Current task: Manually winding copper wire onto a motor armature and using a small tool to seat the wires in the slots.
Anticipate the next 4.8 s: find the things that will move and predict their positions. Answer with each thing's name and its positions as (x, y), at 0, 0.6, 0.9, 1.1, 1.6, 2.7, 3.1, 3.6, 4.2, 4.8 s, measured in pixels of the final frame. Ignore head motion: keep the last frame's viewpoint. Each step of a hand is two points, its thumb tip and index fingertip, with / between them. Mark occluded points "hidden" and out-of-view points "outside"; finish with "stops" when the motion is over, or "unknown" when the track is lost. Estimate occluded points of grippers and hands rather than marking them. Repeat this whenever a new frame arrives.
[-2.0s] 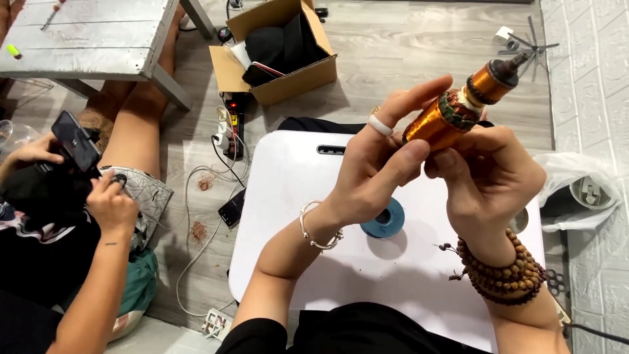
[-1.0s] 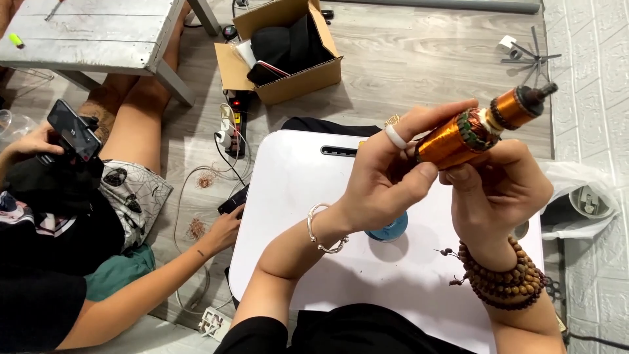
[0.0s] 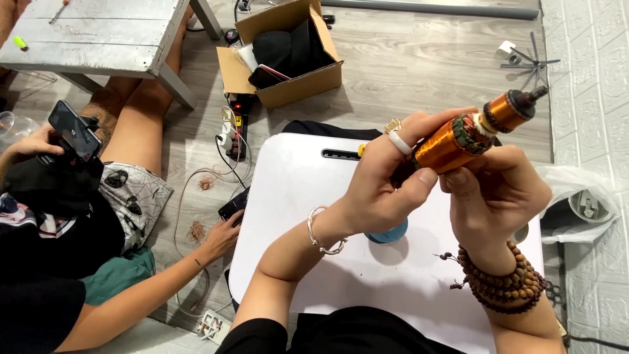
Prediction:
copper-wound motor armature: (466, 136) (451, 122) (449, 119) (453, 119) (449, 107) (454, 120) (455, 123) (458, 135) (456, 129) (452, 131)
left hand: (431, 177)/(465, 114) (416, 165)/(446, 101) (430, 155)/(448, 104) (440, 150)/(456, 97) (431, 133)/(447, 85) (422, 159)/(448, 95) (423, 167)/(450, 108) (418, 175)/(457, 112) (433, 153)/(455, 98) (423, 148)/(454, 103)
right hand: (455, 170)/(470, 161) (447, 160)/(459, 159) (446, 157)/(460, 154) (447, 153)/(459, 149) (439, 149)/(447, 147) (447, 152)/(453, 155) (450, 160)/(459, 153) (459, 171)/(465, 165) (450, 165)/(458, 159) (446, 165)/(457, 156)

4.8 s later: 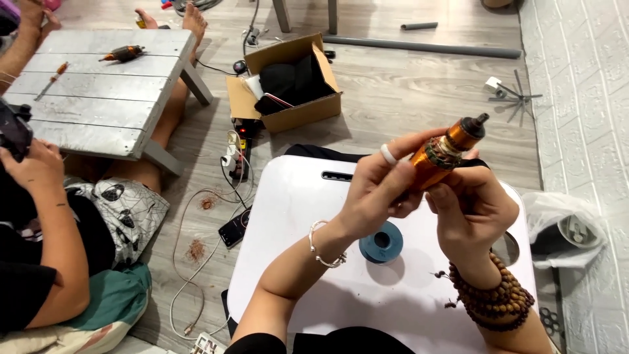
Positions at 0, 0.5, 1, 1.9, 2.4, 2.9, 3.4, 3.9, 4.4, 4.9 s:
copper-wound motor armature: (439, 156) (460, 148) (460, 147) (456, 144) (453, 146) (453, 142) (447, 153) (449, 158) (443, 160) (442, 155)
left hand: (414, 171)/(440, 132) (438, 175)/(458, 123) (435, 169)/(451, 122) (436, 171)/(446, 114) (425, 168)/(449, 121) (411, 192)/(451, 117) (412, 199)/(444, 123) (414, 201)/(443, 131) (413, 200)/(437, 134) (414, 194)/(440, 131)
right hand: (436, 187)/(446, 179) (452, 180)/(462, 175) (451, 177)/(461, 174) (446, 177)/(455, 171) (445, 182)/(456, 184) (446, 180)/(458, 181) (442, 188)/(455, 187) (446, 190)/(456, 187) (446, 196)/(451, 191) (448, 188)/(448, 182)

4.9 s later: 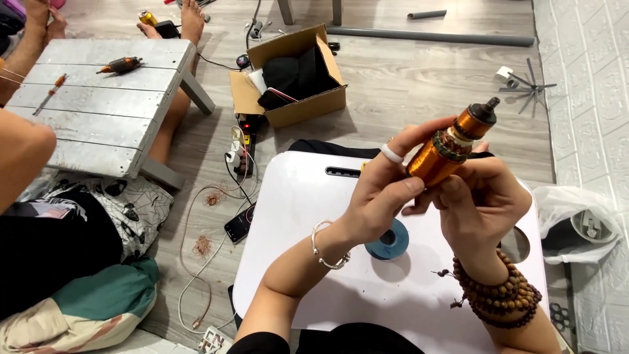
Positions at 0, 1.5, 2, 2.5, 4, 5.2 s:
left hand: (418, 189)/(446, 123) (422, 165)/(444, 116) (411, 153)/(445, 125) (417, 155)/(449, 123) (412, 172)/(448, 117) (425, 153)/(444, 106)
right hand: (454, 183)/(455, 176) (441, 176)/(449, 169) (445, 175)/(454, 160) (445, 180)/(450, 169) (446, 171)/(450, 167) (444, 166)/(450, 162)

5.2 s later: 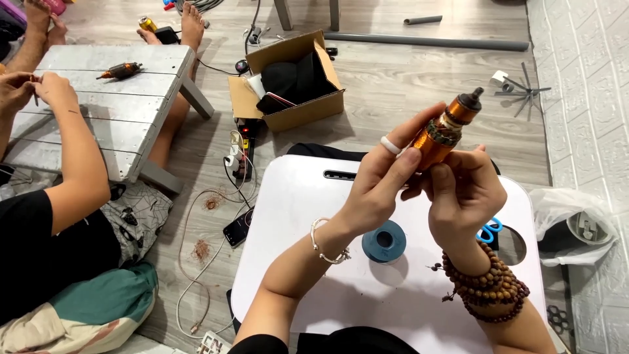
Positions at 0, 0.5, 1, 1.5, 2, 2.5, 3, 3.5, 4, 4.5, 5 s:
copper-wound motor armature: (441, 136) (435, 138) (441, 133) (442, 138) (439, 140) (439, 142) (443, 139) (442, 140) (431, 129) (412, 111) (403, 107)
left hand: (417, 154)/(435, 107) (413, 172)/(430, 112) (418, 155)/(432, 110) (412, 155)/(434, 115) (419, 183)/(433, 119) (424, 172)/(439, 121) (424, 166)/(439, 115) (419, 182)/(439, 123) (420, 166)/(429, 110) (404, 146)/(406, 92) (401, 141)/(400, 89)
right hand: (438, 166)/(443, 162) (438, 169)/(444, 165) (438, 167)/(443, 161) (440, 171)/(445, 163) (438, 173)/(443, 166) (444, 174)/(447, 171) (440, 172)/(442, 166) (441, 174)/(447, 167) (433, 160)/(437, 155) (513, 55)/outside (422, 142)/(397, 137)

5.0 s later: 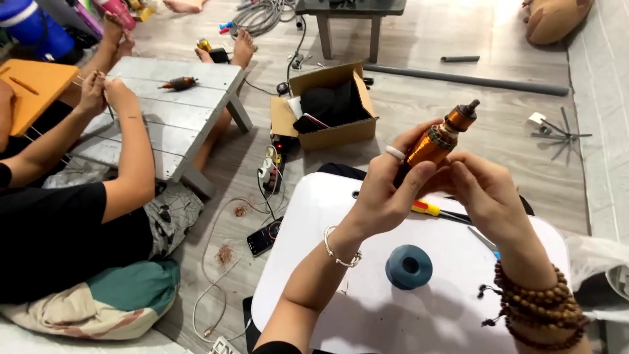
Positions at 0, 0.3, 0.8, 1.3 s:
copper-wound motor armature: (439, 139) (440, 138) (449, 146) (450, 146)
right hand: (454, 173)/(428, 165) (442, 190)/(442, 178) (444, 183)/(449, 180) (442, 183)/(445, 181)

